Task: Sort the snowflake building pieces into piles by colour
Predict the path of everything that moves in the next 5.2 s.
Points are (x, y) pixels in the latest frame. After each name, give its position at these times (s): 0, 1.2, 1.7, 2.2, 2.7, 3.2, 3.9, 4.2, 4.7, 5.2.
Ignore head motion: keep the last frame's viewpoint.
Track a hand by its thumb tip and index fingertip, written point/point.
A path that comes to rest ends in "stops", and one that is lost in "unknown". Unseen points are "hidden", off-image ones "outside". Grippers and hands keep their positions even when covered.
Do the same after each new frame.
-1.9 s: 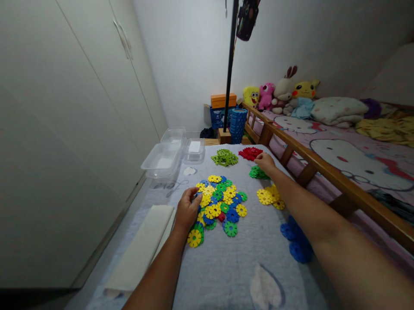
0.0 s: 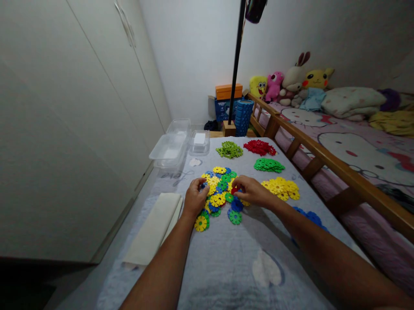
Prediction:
left hand: (208, 187)/(207, 181) (208, 187)/(207, 182) (208, 185)/(208, 182) (209, 184)/(210, 180) (205, 183)/(207, 180) (218, 207)/(209, 184) (222, 214)/(221, 193) (217, 197)/(216, 184) (214, 194)/(213, 186) (222, 206)/(213, 186)

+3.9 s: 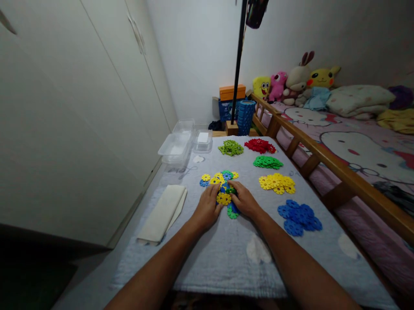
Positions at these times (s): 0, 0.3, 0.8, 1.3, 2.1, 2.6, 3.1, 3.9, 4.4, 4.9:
small red building piece: hidden hidden hidden (225, 198) (237, 186) (240, 173) (266, 145) hidden hidden hidden
left hand: (221, 204)/(221, 186) (217, 189)/(216, 178) (214, 186)/(214, 180) (221, 198)/(214, 180) (219, 188)/(218, 182) (210, 175)/(210, 173) (209, 179)/(210, 176) stops
right hand: (231, 195)/(224, 182) (238, 187)/(233, 178) (226, 201)/(224, 187) (227, 196)/(226, 193) (235, 190)/(237, 188) (238, 174)/(241, 174) (264, 148)/(264, 147) (267, 142)/(265, 139) (247, 166)/(244, 164) (251, 158)/(248, 158)

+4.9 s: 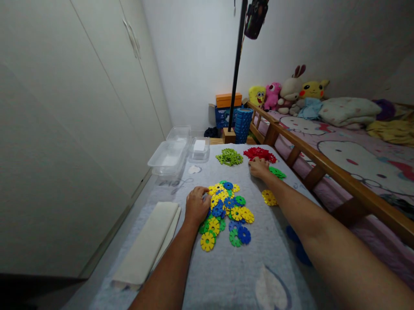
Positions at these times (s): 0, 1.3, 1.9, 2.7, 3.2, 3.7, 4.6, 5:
left hand: (208, 196)/(210, 192) (215, 197)/(219, 193) (219, 252)/(215, 200) (216, 218)/(211, 200) (211, 213)/(210, 200) (219, 225)/(212, 196) (220, 223)/(212, 196) (220, 232)/(210, 197)
right hand: (251, 168)/(248, 167) (229, 202)/(222, 196) (232, 221)/(235, 199) (235, 221)/(226, 214) (224, 205)/(222, 203) (224, 199)/(226, 188) (227, 201)/(229, 193) (234, 195)/(234, 190)

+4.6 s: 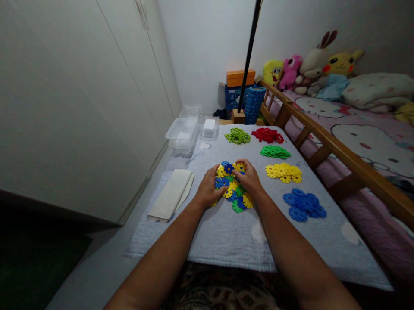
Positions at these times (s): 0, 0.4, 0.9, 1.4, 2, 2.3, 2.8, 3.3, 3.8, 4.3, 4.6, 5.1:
left hand: (226, 188)/(221, 166) (226, 194)/(218, 167) (227, 200)/(219, 168) (224, 189)/(222, 171) (226, 196)/(222, 170) (231, 194)/(217, 161) (225, 201)/(220, 170) (223, 187)/(216, 173) (224, 185)/(221, 173) (216, 180)/(218, 181) (216, 180)/(217, 176) (216, 180)/(216, 172)
right hand: (233, 171)/(235, 164) (240, 166)/(240, 162) (233, 178)/(232, 168) (233, 187)/(231, 174) (238, 172)/(235, 168) (231, 171)/(230, 168) (234, 178)/(231, 171) (236, 178)/(233, 175) (233, 181)/(229, 180) (232, 184)/(229, 180) (230, 183)/(225, 176) (235, 179)/(232, 177)

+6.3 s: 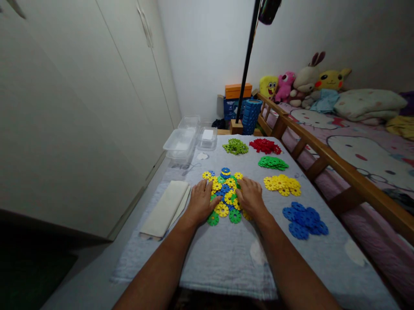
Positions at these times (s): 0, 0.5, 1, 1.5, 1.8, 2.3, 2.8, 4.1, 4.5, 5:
heap of mixed yellow, blue and green snowflake pieces: (226, 195) (225, 194) (226, 191) (223, 186) (223, 187) (226, 190) stops
green snowflake disc: hidden hidden hidden hidden hidden (237, 195) (238, 193) (271, 159) (271, 160) hidden
left hand: (219, 197)/(214, 184) (223, 215)/(217, 184) (224, 213)/(220, 187) (226, 204)/(217, 180) (227, 213)/(216, 179) (226, 209)/(217, 178) (227, 204)/(219, 182) (219, 183)/(217, 179) stops
right hand: (238, 189)/(236, 182) (231, 201)/(235, 181) (233, 211)/(236, 190) (232, 187)/(226, 179) (223, 171)/(224, 164) (237, 186)/(233, 181) (239, 196)/(240, 191) (271, 160)/(273, 157) (278, 161)/(276, 156) (238, 199)/(238, 192)

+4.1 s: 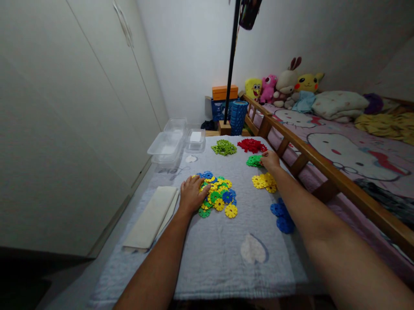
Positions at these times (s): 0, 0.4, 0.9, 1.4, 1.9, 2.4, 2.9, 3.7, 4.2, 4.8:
blue snowflake disc: (228, 197) (228, 197) (228, 196) (241, 186) (274, 209) hidden hidden hidden hidden hidden
green snowflake disc: hidden hidden hidden (227, 194) (227, 194) (227, 194) (228, 193) (244, 176) (257, 159) (258, 159)
right hand: (258, 159)/(260, 156) (264, 159)/(262, 155) (228, 200)/(228, 193) (243, 187)/(240, 190) (274, 207)/(272, 208) (253, 194)/(249, 190) (231, 195)/(229, 192) (247, 176)/(248, 174) (262, 161)/(260, 159) (264, 162)/(261, 160)

